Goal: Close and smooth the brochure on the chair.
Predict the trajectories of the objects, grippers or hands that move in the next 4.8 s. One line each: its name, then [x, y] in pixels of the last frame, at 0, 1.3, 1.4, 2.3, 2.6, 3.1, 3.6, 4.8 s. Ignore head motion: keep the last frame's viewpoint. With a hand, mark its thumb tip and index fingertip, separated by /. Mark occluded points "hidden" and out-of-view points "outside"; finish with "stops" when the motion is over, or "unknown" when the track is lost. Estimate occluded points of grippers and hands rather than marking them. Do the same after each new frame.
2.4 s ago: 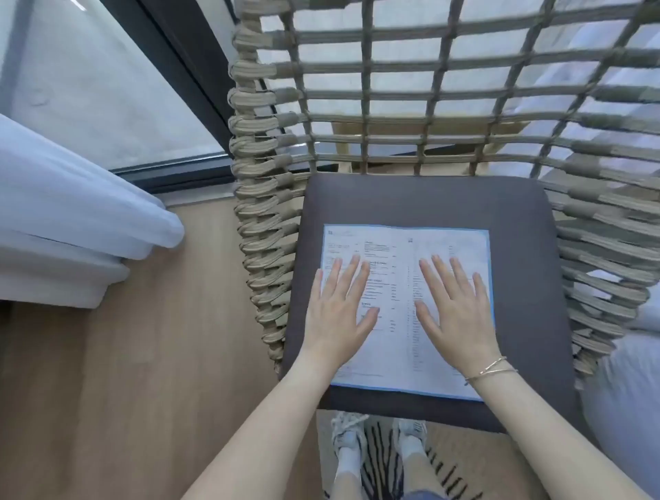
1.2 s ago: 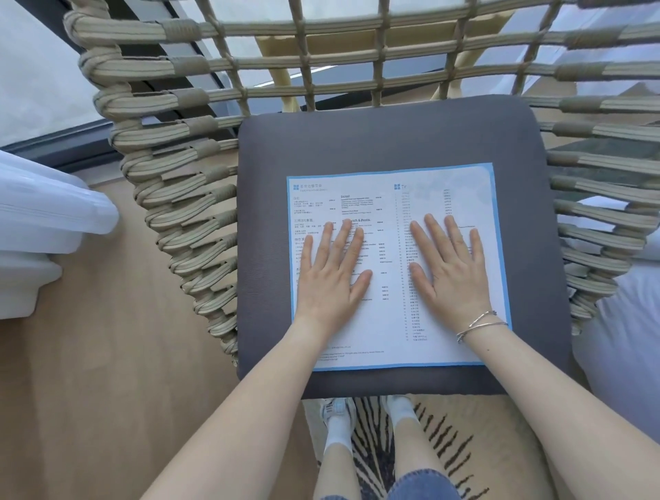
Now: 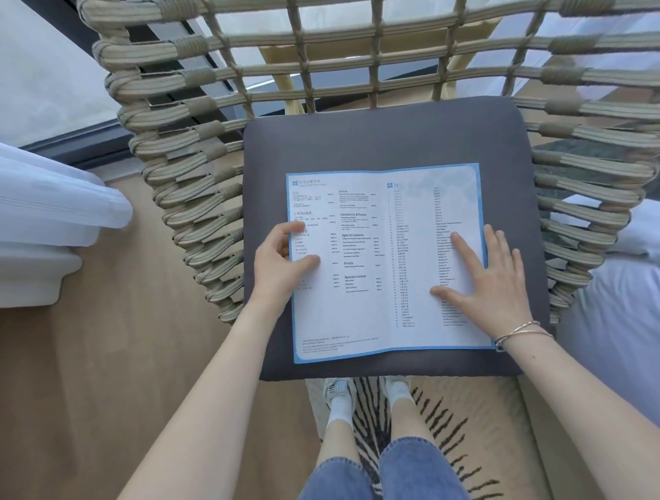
white brochure with blue border: [389, 263] [452, 250] [445, 255] [434, 255] stops
left hand: [313, 261]/[305, 229] [452, 254]/[453, 221] [446, 258]/[446, 229] [433, 242]/[430, 206] [417, 198]/[412, 170] [403, 204]/[395, 173] [411, 207]/[402, 170] [398, 302]/[388, 265]
right hand: [435, 284]/[458, 233] [489, 246]/[495, 215] [477, 256]/[487, 222] [468, 228]/[472, 191] [427, 193]/[427, 164] [454, 200]/[464, 168] [464, 205]/[476, 168] [452, 301]/[459, 262]

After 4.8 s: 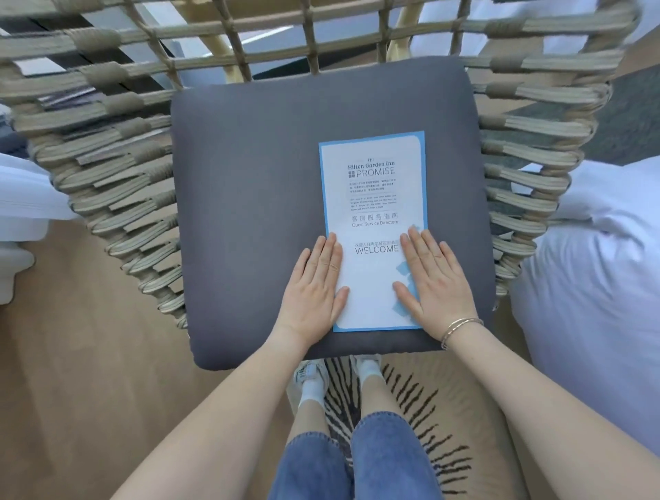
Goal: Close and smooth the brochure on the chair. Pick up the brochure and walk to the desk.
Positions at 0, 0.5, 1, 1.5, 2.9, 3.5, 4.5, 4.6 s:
white brochure with blue border: [376, 232] [378, 233] [369, 249] hidden hidden hidden hidden hidden
left hand: [343, 283]/[333, 244] [344, 252]/[334, 215] [340, 258]/[343, 211] unknown
right hand: [397, 279]/[406, 237] [402, 246]/[417, 211] [410, 258]/[418, 218] unknown

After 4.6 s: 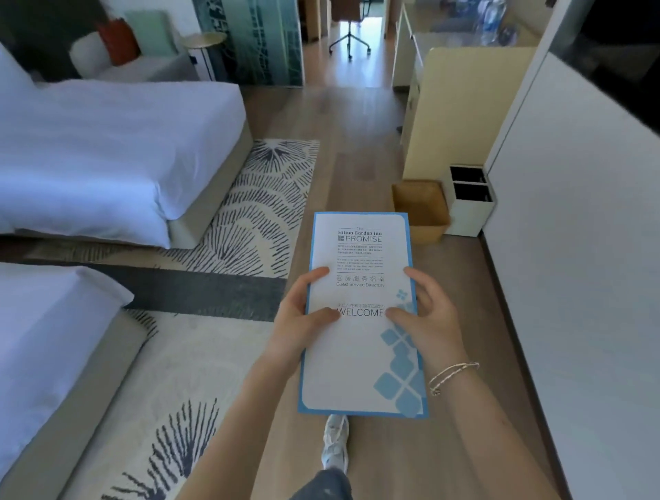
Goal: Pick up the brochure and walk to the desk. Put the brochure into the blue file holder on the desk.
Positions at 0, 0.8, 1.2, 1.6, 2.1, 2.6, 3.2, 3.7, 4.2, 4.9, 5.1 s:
white brochure with blue border: [362, 308] [353, 109] [341, 81] [334, 43] [353, 26] [357, 17] outside outside outside outside outside
left hand: [336, 313]/[329, 274] [339, 110]/[336, 96] [332, 81]/[328, 71] [326, 43]/[324, 34] [346, 25]/[345, 18] [351, 17]/[351, 10] outside outside outside outside outside
right hand: [388, 316]/[401, 274] [365, 111]/[373, 89] [352, 84]/[356, 71] [343, 45]/[349, 32] [359, 28]/[365, 18] [363, 18]/[368, 10] [386, 2]/outside outside outside outside outside

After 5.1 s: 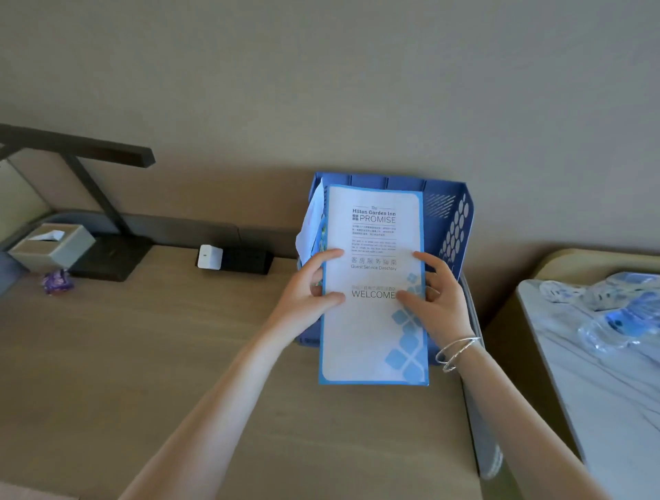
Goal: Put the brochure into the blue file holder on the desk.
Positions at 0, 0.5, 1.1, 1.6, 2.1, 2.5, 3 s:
white brochure with blue border: [374, 283] [354, 227] [332, 247] [319, 249] [317, 251] [318, 249] [328, 247]
left hand: [342, 298]/[344, 255] [332, 253]/[339, 218] [332, 285]/[329, 252] [329, 292]/[323, 261] [330, 294]/[322, 263] [334, 290]/[323, 260] [339, 292]/[324, 261]
right hand: [399, 295]/[413, 259] [376, 244]/[378, 207] [351, 260]/[344, 226] [339, 258]/[332, 229] [334, 261]/[329, 231] [335, 265]/[330, 231] [345, 260]/[344, 224]

